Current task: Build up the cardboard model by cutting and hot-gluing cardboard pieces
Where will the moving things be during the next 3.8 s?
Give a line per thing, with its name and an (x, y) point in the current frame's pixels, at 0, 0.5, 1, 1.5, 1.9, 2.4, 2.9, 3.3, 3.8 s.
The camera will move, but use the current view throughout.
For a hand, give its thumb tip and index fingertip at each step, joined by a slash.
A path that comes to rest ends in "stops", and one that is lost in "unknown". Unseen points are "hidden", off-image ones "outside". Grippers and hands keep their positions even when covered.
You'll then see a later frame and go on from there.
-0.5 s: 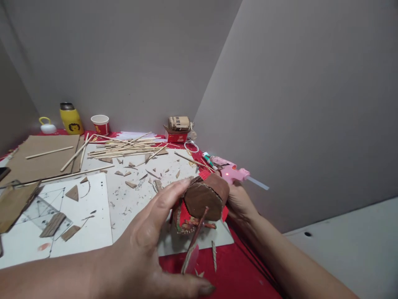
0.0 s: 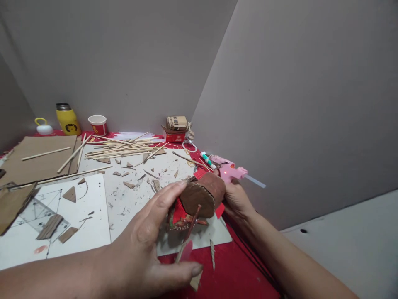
brown and red cardboard boat model: (198, 200) (193, 196) (188, 197) (198, 194) (197, 195) (190, 190) (190, 180) (186, 173) (169, 167)
pink hot glue gun: (229, 171) (234, 169) (237, 170) (275, 182) (269, 180) (265, 177) (284, 173) (276, 173) (263, 172)
left hand: (193, 264)/(186, 184) (185, 239)/(175, 176) (178, 222)/(168, 177) (166, 214)/(169, 176) (166, 215)/(171, 188) (168, 207)/(163, 175) (174, 200)/(163, 171) (164, 184)/(162, 174) (150, 171)/(150, 173)
right hand: (208, 179)/(215, 177) (213, 173)/(219, 175) (213, 175)/(216, 176) (236, 183)/(238, 182) (233, 184)/(236, 184) (233, 180)/(231, 177) (256, 173)/(246, 173) (251, 169)/(241, 174) (242, 169)/(232, 175)

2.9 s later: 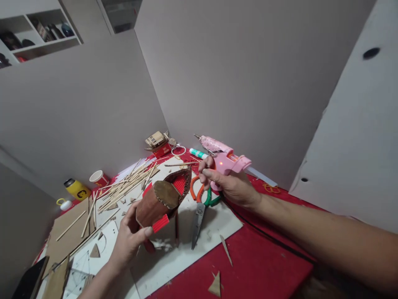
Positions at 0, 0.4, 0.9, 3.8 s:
brown and red cardboard boat model: (162, 202) (156, 198) (150, 196) (113, 188)
pink hot glue gun: (225, 158) (223, 159) (217, 161) (209, 185)
left hand: (155, 226)/(151, 199) (146, 215)/(149, 203) (139, 206)/(144, 205) outside
right hand: (202, 170)/(205, 170) (201, 168)/(203, 172) (197, 170)/(201, 175) (207, 188)/(208, 181)

